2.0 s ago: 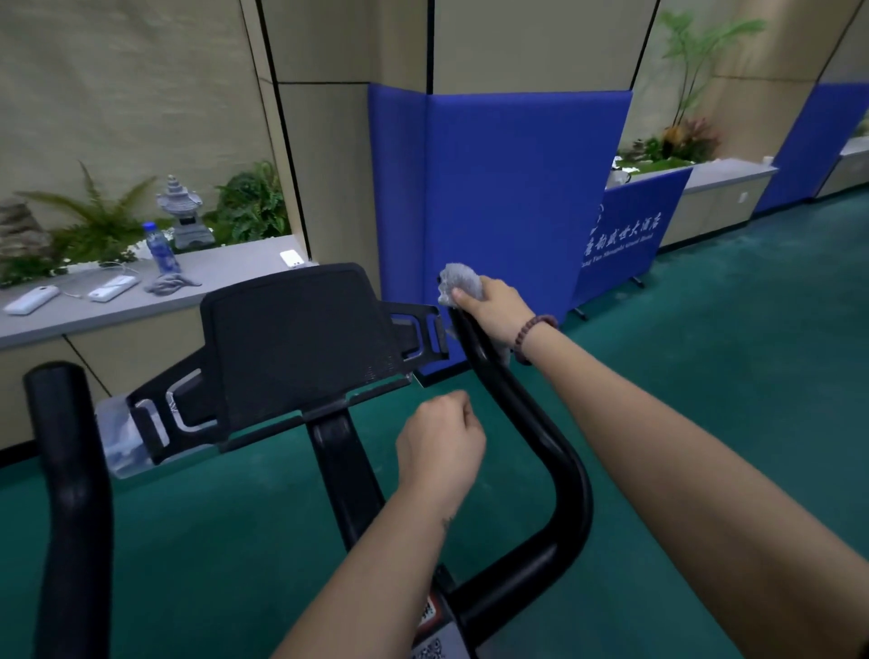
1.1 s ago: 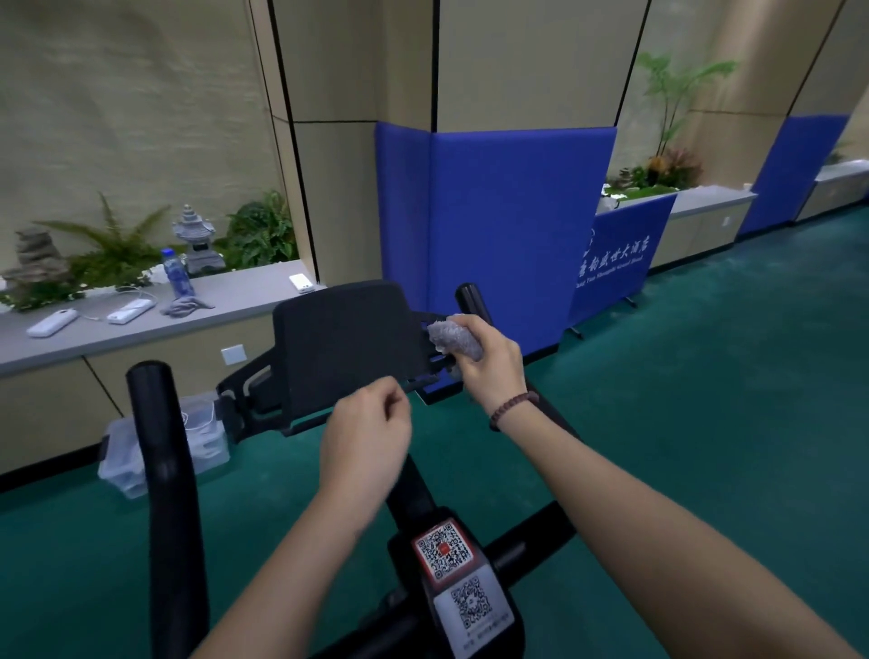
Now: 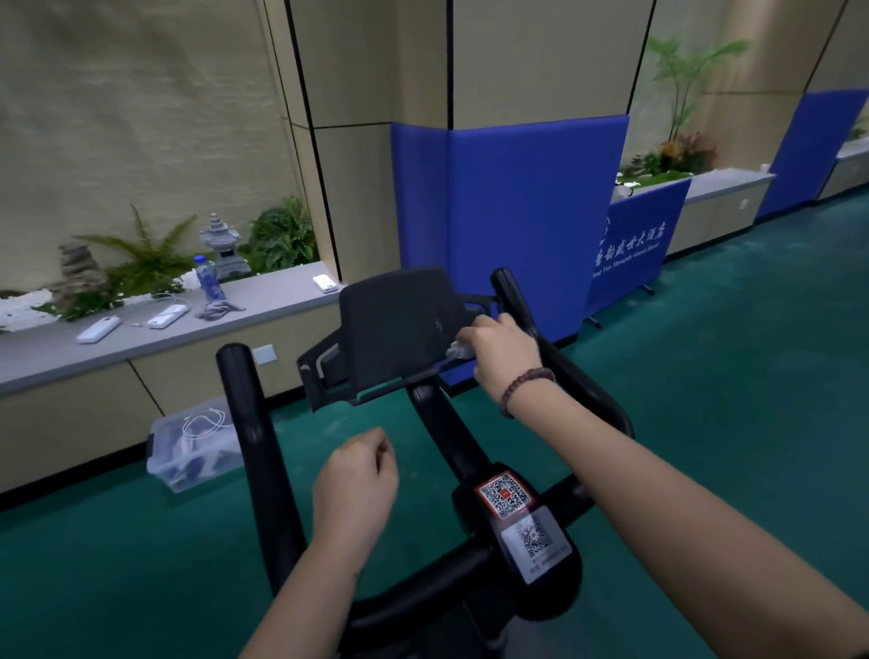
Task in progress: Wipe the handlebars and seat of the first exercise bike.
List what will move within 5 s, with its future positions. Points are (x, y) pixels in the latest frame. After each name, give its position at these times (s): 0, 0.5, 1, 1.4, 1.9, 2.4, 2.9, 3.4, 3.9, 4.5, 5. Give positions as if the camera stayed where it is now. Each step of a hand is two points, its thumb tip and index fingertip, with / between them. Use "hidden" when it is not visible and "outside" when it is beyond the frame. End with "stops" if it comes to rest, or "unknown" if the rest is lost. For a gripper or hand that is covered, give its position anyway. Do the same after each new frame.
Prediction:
small grey cleaning cloth: (460, 351) (417, 302) (438, 298) (396, 362) (453, 332) (432, 341) (405, 346) (376, 349) (323, 346) (288, 366) (486, 407)
left hand: (379, 446)/(389, 458) (379, 443)/(387, 458) (385, 441)/(397, 454) (384, 440)/(395, 453) (377, 446)/(386, 462) (381, 444)/(392, 456) (383, 448)/(394, 458) (382, 451)/(393, 460) (352, 451)/(368, 460) (304, 472)/(319, 481) (339, 497)/(352, 513)
right hand: (485, 346)/(463, 331) (423, 314)/(432, 290) (437, 303)/(441, 279) (402, 370)/(406, 346) (467, 327)/(457, 309) (448, 338)/(423, 327) (411, 346)/(396, 332) (387, 352)/(367, 334) (326, 355)/(314, 338) (299, 385)/(291, 352) (480, 404)/(489, 381)

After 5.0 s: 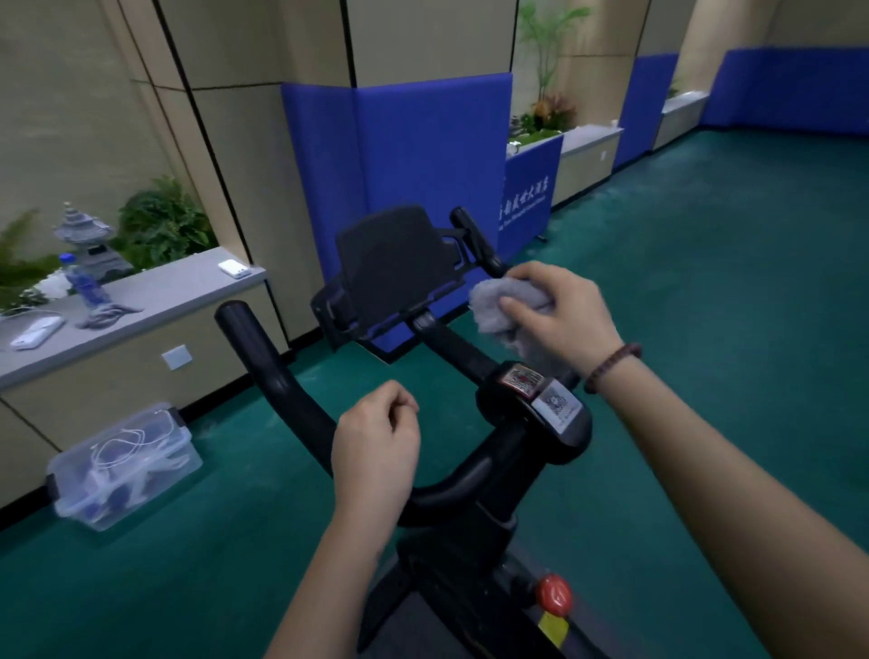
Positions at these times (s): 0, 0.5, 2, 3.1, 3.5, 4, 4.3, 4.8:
small grey cleaning cloth: (504, 306) (578, 464) outside outside outside outside outside outside
left hand: (396, 407)/(414, 415) (495, 438)/(508, 450) outside outside outside outside outside outside
right hand: (500, 303)/(501, 285) (579, 463)/(572, 454) outside outside outside outside outside outside

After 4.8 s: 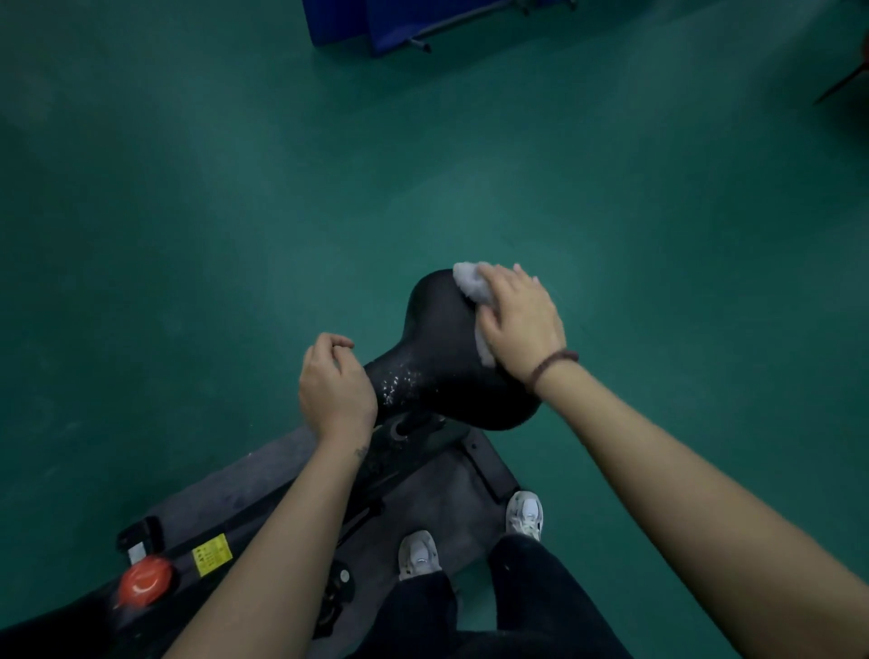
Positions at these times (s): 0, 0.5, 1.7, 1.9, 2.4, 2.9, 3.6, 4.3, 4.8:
small grey cleaning cloth: (475, 289) (447, 333) (418, 339) (429, 314) (353, 375) (391, 334) (330, 402) (486, 389) (492, 382)
left hand: (329, 350)/(349, 350) (329, 350)/(348, 344) (428, 329)/(409, 299) (437, 297)/(410, 287) (351, 360)/(353, 387) (448, 344)/(427, 338) (386, 403)/(356, 379) (527, 398)/(501, 363) (398, 392)/(421, 372)
right hand: (486, 305)/(482, 273) (464, 363)/(452, 327) (456, 306)/(454, 273) (456, 306)/(455, 275) (457, 309)/(455, 275) (456, 311)/(453, 274) (455, 310)/(449, 276) (526, 341)/(496, 318) (500, 361)/(486, 330)

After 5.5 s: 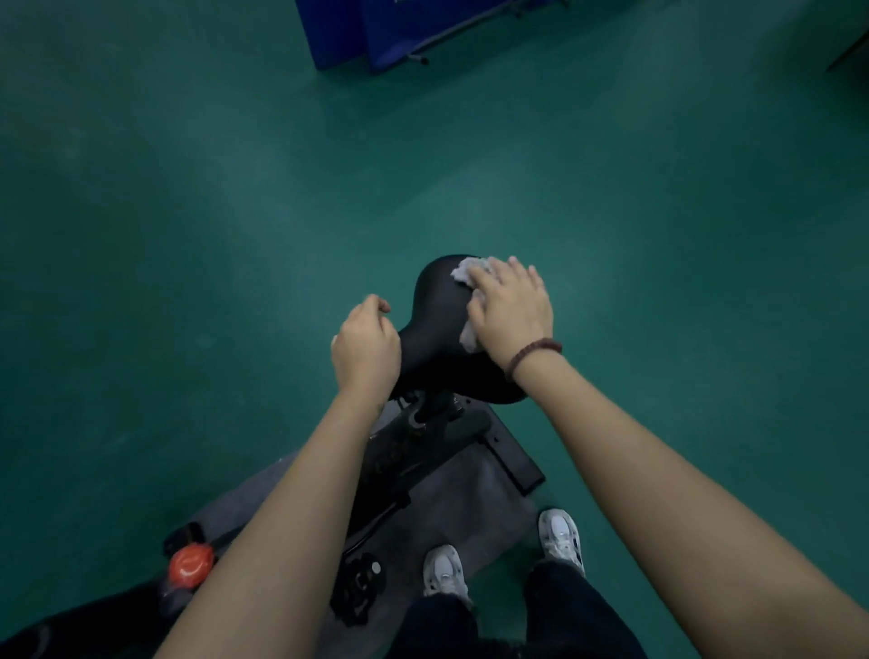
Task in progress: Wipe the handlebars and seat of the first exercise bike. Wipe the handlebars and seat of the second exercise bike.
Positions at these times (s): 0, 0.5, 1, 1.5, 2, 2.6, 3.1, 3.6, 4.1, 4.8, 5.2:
small grey cleaning cloth: (472, 283) (407, 282) (492, 281) (507, 382) (407, 386) (413, 390) outside hidden hidden hidden hidden
left hand: (371, 314)/(384, 310) (368, 320)/(381, 314) (366, 319)/(381, 315) (333, 329)/(352, 321) (262, 377)/(282, 364) (312, 345)/(332, 328) outside unknown
right hand: (477, 293)/(472, 265) (403, 279)/(402, 276) (497, 261)/(503, 271) (482, 379)/(548, 361) (391, 391)/(426, 344) (365, 442)/(349, 443) outside unknown

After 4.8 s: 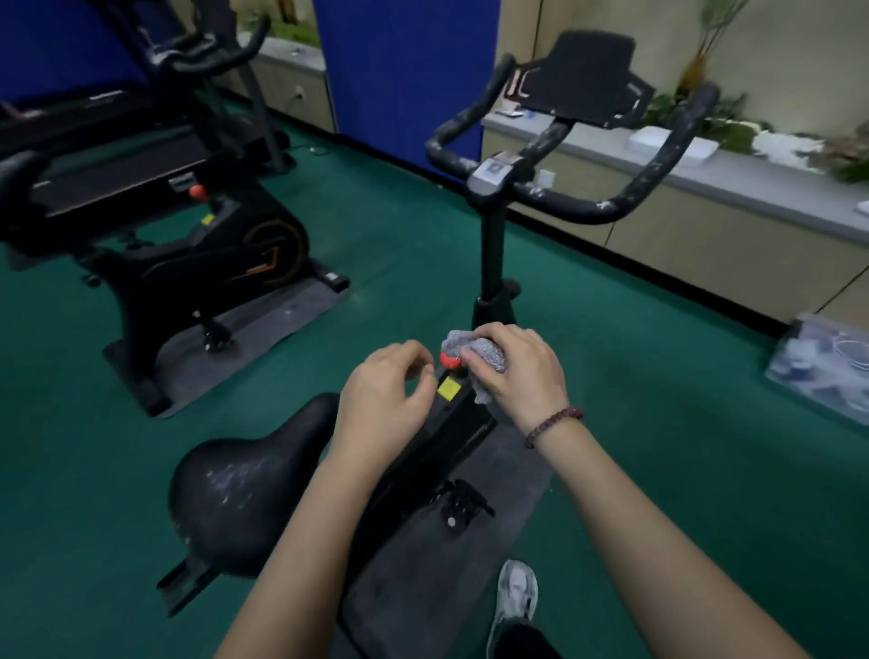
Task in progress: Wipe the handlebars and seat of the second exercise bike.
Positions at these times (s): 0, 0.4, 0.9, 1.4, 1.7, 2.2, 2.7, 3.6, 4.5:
small grey cleaning cloth: (475, 356) (554, 179) (502, 202) (552, 212) (512, 185) (551, 229) (507, 215) (510, 196) (576, 198)
left hand: (427, 368)/(430, 371) (511, 216)/(512, 221) (472, 169)/(482, 167) (488, 150)/(496, 151) (487, 147)/(497, 146) (516, 136)/(524, 141) (505, 140)/(523, 137) stops
right hand: (461, 348)/(471, 339) (537, 176)/(561, 150) (514, 186)/(521, 176) (542, 222)/(566, 206) (506, 171)/(528, 182) (567, 186)/(573, 218) (526, 172)/(526, 191) (518, 186)/(527, 181) (540, 192)/(554, 201)

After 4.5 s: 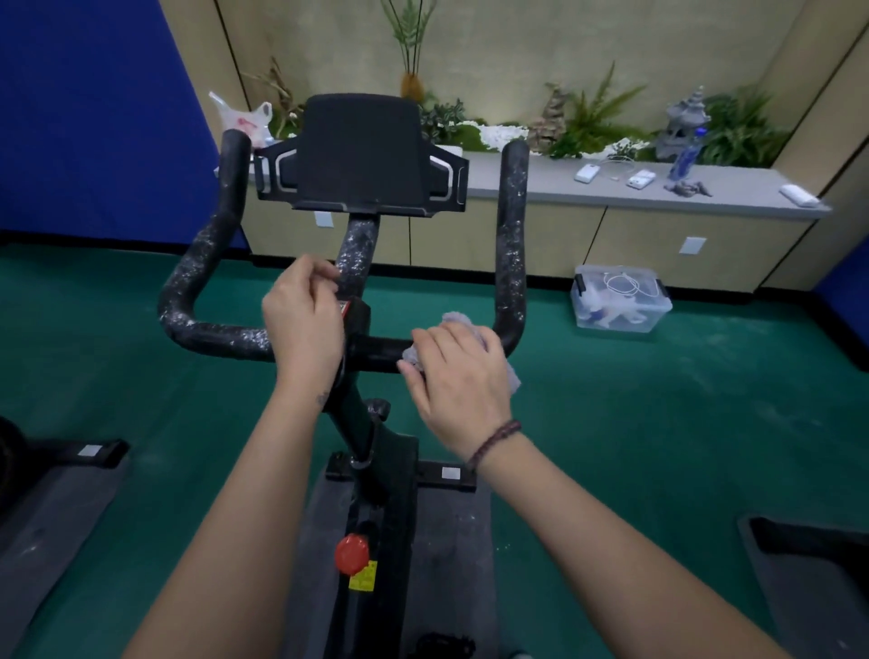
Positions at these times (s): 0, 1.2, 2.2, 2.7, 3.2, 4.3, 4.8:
small grey cleaning cloth: (455, 340) (502, 249) (507, 208) (509, 188) (493, 226) (525, 221) hidden
left hand: (311, 284)/(337, 277) (442, 270)/(435, 268) (432, 265)/(428, 268) (431, 264)/(426, 272) (431, 265)/(426, 274) (418, 268)/(414, 277) (414, 272)/(408, 282)
right hand: (406, 354)/(421, 345) (494, 221)/(481, 255) (483, 184)/(489, 199) (479, 139)/(496, 172) (490, 234)/(484, 268) (453, 259)/(489, 260) (472, 227)/(499, 246)

